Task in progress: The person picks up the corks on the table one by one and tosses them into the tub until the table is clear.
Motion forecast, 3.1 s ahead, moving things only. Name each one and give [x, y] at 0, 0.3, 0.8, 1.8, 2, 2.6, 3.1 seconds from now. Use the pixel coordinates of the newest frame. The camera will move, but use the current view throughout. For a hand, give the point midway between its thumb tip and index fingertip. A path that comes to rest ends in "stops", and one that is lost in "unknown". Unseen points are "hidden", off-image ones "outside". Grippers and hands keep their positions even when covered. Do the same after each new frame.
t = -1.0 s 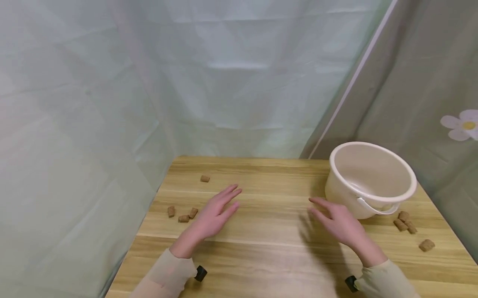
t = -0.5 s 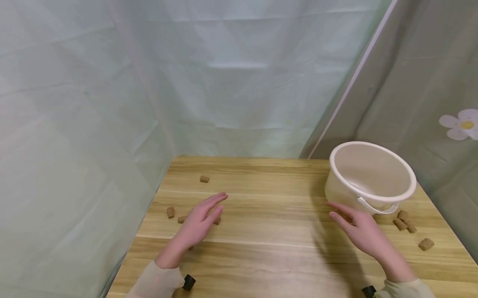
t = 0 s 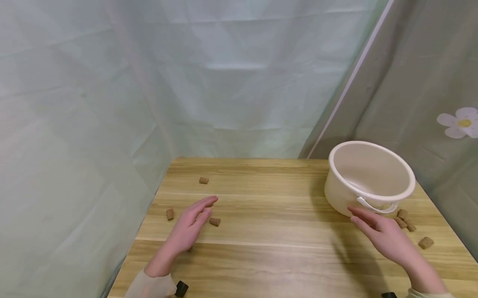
right hand: [343, 213] [362, 218] [401, 209] [411, 178] [408, 177] [405, 177] unknown

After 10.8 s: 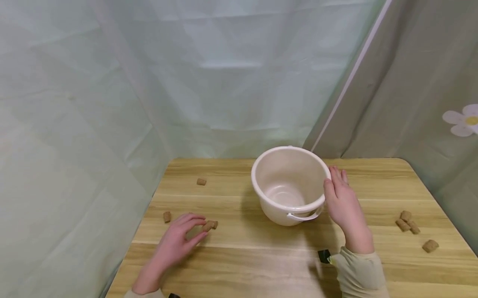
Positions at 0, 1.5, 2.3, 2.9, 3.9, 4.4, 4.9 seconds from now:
brown cork: [208, 226] [213, 227] [215, 226] [226, 219] [259, 192] [265, 190] [271, 187]
left hand: [199, 230] [205, 231] [207, 231] [218, 222] [251, 196] [258, 193] [264, 190]

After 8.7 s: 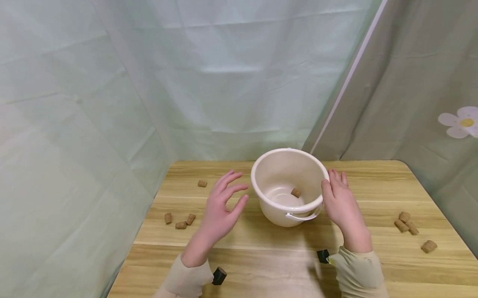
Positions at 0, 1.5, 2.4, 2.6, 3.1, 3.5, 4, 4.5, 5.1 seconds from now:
left hand: [240, 193] [181, 218] [188, 225] [193, 226] [199, 225] [202, 225] [206, 224] [206, 226] [205, 228]

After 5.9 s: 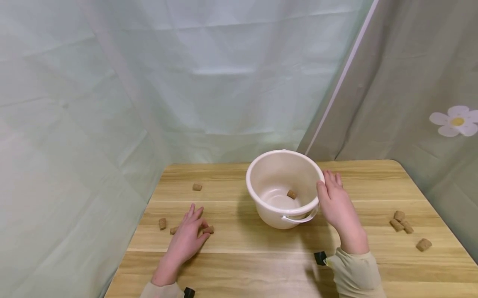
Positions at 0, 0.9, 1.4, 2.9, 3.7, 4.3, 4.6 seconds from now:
brown cork: [208, 229] [209, 228] [211, 221] [221, 208] [225, 200] [227, 195] [231, 192]
left hand: [200, 235] [201, 232] [203, 225] [214, 212] [219, 203] [220, 197] [225, 194]

